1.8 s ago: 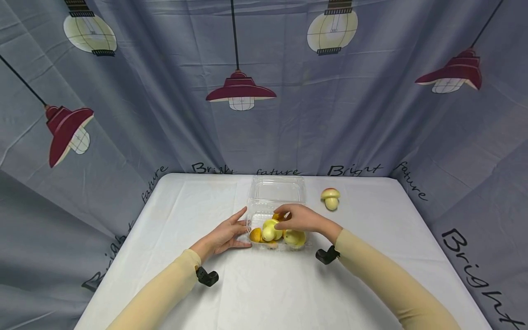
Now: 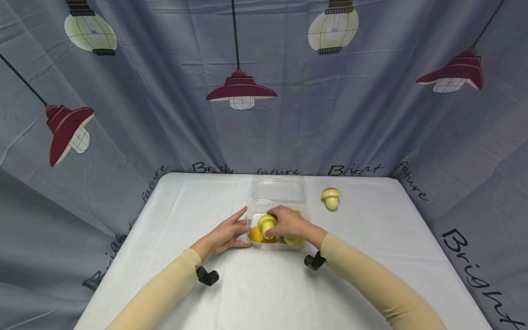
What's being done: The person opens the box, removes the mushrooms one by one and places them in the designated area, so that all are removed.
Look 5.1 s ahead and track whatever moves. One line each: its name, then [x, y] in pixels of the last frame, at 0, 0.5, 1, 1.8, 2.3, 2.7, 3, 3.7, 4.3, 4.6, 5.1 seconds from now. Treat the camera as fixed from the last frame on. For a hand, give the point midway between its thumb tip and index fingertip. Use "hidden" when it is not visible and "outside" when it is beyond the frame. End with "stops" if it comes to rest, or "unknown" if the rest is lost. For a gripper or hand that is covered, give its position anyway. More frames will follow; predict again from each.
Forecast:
pale yellow mushroom with red cap: [267, 226] [267, 226] [265, 224] [264, 223] [270, 214] [280, 205] [292, 199] [320, 190] [341, 185] [349, 183] [359, 185]
right hand: [270, 225] [269, 224] [269, 223] [267, 222] [273, 213] [284, 205] [297, 199] [325, 188] [348, 183] [357, 181] [366, 183]

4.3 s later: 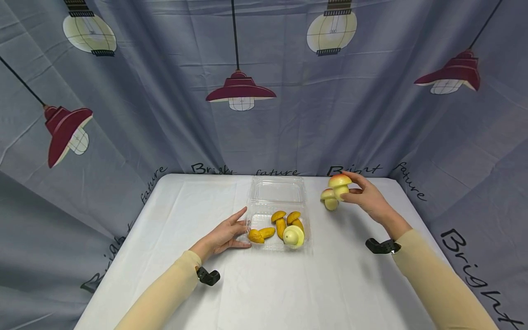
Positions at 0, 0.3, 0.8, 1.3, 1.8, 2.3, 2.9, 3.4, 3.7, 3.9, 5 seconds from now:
pale yellow mushroom with red cap: [340, 185] [348, 184] [358, 186] [360, 189] [359, 194] [358, 197] stops
right hand: [347, 183] [356, 182] [365, 183] [368, 188] [367, 193] [367, 196] stops

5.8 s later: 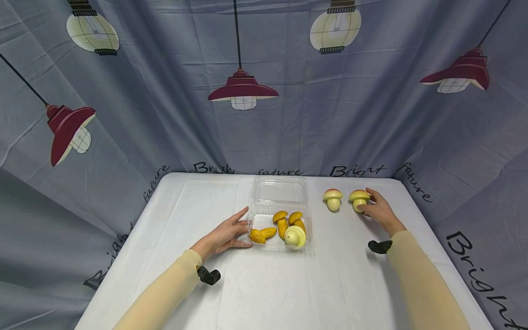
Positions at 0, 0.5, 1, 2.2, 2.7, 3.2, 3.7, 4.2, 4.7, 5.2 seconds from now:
right hand: [369, 198] [375, 197] [380, 188] [329, 198] [314, 209] [304, 215] [295, 226] [294, 233] stops

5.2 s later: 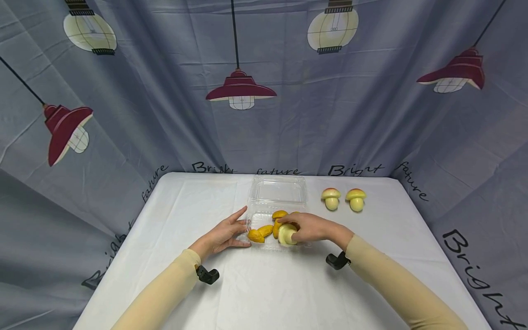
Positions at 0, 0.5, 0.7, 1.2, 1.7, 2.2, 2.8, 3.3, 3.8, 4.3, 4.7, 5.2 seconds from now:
pale yellow mushroom with red cap: [288, 235] [290, 236] [290, 236] [291, 234] [291, 234] [288, 228] [286, 221] [288, 214] [292, 210] [298, 205] [305, 199] [317, 191]
right hand: [291, 231] [294, 231] [294, 231] [296, 233] [296, 233] [291, 225] [289, 218] [291, 213] [296, 209] [303, 203] [309, 197] [321, 190]

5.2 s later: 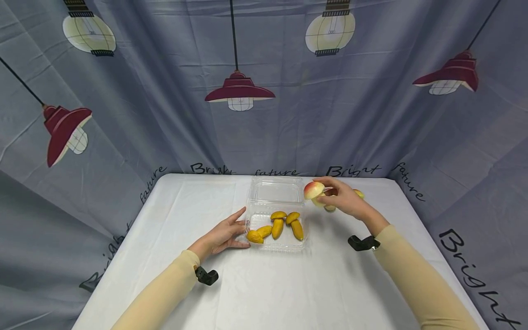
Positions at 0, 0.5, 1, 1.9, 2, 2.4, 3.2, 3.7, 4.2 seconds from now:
pale yellow mushroom with red cap: [315, 192] [335, 183] [351, 180] [371, 185] [374, 186] [379, 191] [382, 199] stops
right hand: [319, 190] [340, 181] [358, 177] [379, 181] [381, 183] [387, 187] [391, 196] stops

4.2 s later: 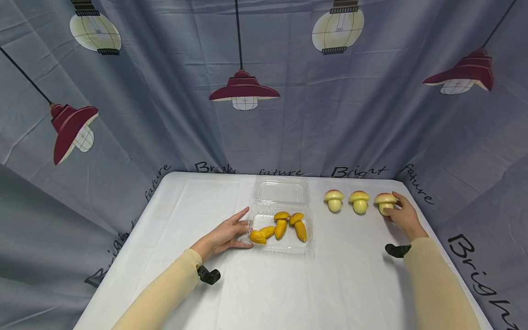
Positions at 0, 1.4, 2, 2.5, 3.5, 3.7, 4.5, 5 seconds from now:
right hand: [397, 201] [402, 204] [409, 204] [410, 203] [400, 188] [392, 187] [353, 188] [328, 197]

